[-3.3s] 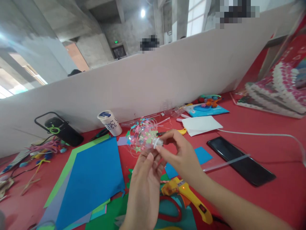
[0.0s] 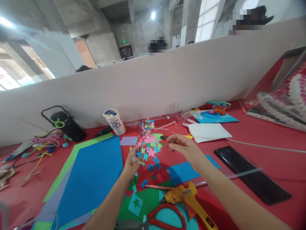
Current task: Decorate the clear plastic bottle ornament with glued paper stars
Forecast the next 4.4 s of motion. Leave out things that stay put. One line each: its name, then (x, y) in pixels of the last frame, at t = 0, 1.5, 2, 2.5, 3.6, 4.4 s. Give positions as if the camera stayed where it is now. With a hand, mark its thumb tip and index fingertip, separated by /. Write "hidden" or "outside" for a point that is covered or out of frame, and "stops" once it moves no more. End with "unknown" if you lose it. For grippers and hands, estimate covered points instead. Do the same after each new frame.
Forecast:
clear plastic ornament with paper stars and light: (148, 148) (157, 157) (146, 144) (146, 145) (143, 147) (144, 147)
right hand: (169, 144)/(168, 142) (168, 151)/(167, 148) (164, 149)/(163, 148) (161, 156)/(159, 152) stops

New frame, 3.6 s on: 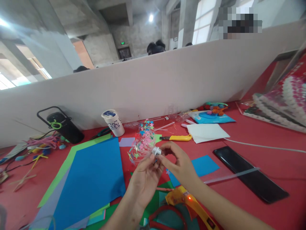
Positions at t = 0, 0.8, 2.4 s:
clear plastic ornament with paper stars and light: (143, 148) (143, 148) (150, 143)

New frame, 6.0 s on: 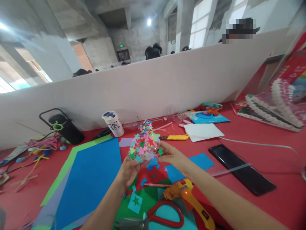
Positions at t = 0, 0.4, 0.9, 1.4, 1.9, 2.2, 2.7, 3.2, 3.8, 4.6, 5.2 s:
clear plastic ornament with paper stars and light: (145, 148) (141, 148) (145, 153) (144, 154) stops
yellow hot glue gun: (185, 191) (185, 191) (185, 191) (185, 191) (185, 191) (187, 193) (183, 165) (179, 158) (182, 161) stops
scissors with red and yellow handles: (149, 222) (149, 222) (149, 222) (149, 222) (149, 222) (149, 222) (149, 222) (149, 222) (149, 222) (149, 227) outside
pink pencil: (158, 185) (158, 185) (158, 185) (158, 185) (158, 185) (158, 185) (158, 185) (158, 185) (158, 185) (158, 185) (164, 190)
small blue paper strip: (153, 164) (153, 164) (153, 164) (153, 164) (153, 164) (153, 164) (153, 164) (153, 164) (143, 175) (141, 176) (153, 192)
right hand: (156, 160)/(151, 144) (145, 149)/(143, 146) (148, 149)/(147, 147) (151, 149)/(150, 146) (167, 155)/(171, 160) (188, 196)/(194, 194) (192, 177)/(192, 175) (170, 164)/(172, 165) (156, 170)/(155, 168) outside/(160, 228) (175, 188)/(171, 191)

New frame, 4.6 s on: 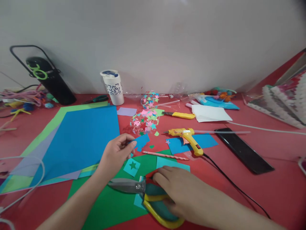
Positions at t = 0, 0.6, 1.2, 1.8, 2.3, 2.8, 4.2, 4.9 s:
scissors with red and yellow handles: (144, 188) (127, 188) stops
pink pencil: (165, 155) (170, 157) (206, 155) (179, 171) (195, 172) (189, 188) (183, 177) (210, 156)
small blue paper strip: (142, 142) (154, 158) (146, 148) (159, 164) (164, 157) (163, 162) (162, 163) (165, 163)
left hand: (137, 142)/(135, 144) (146, 155)/(148, 159) (141, 149)/(141, 152) (153, 161)/(154, 163) (169, 188)/(165, 179) (177, 198)/(168, 178) (167, 188)/(165, 176) (176, 194)/(169, 181)
right hand: (166, 200)/(158, 189) (176, 158)/(171, 160) (173, 154)/(168, 158) (166, 158)/(170, 158) (171, 151)/(171, 153) (178, 170)/(168, 174) (170, 164)/(164, 168) (174, 151)/(172, 159)

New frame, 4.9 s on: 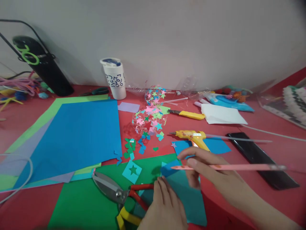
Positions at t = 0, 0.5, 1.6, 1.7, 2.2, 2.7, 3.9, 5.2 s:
pink pencil: (228, 167) (205, 189) (218, 176) (218, 180) (217, 178) (217, 179) (219, 178) (222, 178)
left hand: (182, 207)/(173, 190) (170, 195)/(170, 182) (179, 204)/(172, 189) (178, 204)/(172, 189) (175, 203)/(172, 189) stops
right hand: (185, 160)/(181, 169) (173, 172)/(168, 171) (178, 174)/(181, 179) (178, 173)/(181, 180) (179, 174)/(180, 180) (178, 174)/(180, 180) (177, 170)/(179, 178) (180, 173)/(184, 180)

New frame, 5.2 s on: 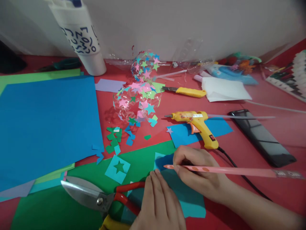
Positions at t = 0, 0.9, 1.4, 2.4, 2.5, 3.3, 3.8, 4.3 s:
pink pencil: (232, 171) (227, 175) (231, 174) (231, 180) (232, 179) (236, 169) (234, 174) (235, 173)
left hand: (170, 198)/(168, 183) (171, 198)/(169, 182) (170, 198)/(168, 183) (173, 199)/(170, 183) (172, 198)/(169, 183) (174, 198)/(171, 182) (173, 196)/(174, 187) (174, 199)/(174, 186)
right hand: (177, 165)/(182, 173) (172, 165)/(173, 172) (175, 161)/(179, 171) (176, 167)/(177, 177) (176, 166)/(177, 176) (179, 163)/(180, 168) (180, 162)/(180, 170) (178, 160)/(178, 168)

